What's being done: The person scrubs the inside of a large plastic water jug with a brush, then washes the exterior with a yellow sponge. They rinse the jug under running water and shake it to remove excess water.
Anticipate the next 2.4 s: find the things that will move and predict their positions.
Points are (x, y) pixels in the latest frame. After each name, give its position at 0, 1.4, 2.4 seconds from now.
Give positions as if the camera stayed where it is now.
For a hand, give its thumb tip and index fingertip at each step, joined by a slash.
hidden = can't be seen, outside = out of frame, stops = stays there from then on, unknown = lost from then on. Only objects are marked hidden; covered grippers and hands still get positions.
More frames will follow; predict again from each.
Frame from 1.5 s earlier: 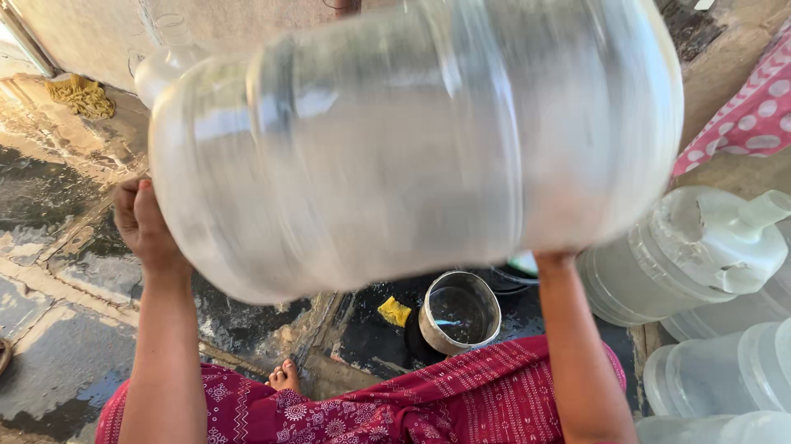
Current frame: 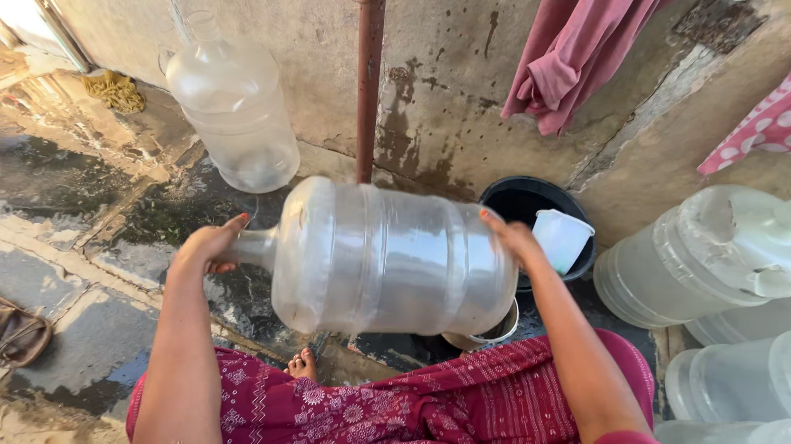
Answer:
large clear plastic water jug: (389, 259) (407, 142) (401, 134)
left hand: (243, 212)/(233, 238) (164, 166)/(166, 173) (155, 164)/(152, 163)
right hand: (481, 212)/(493, 239) (578, 185)/(557, 166) (588, 189)/(565, 163)

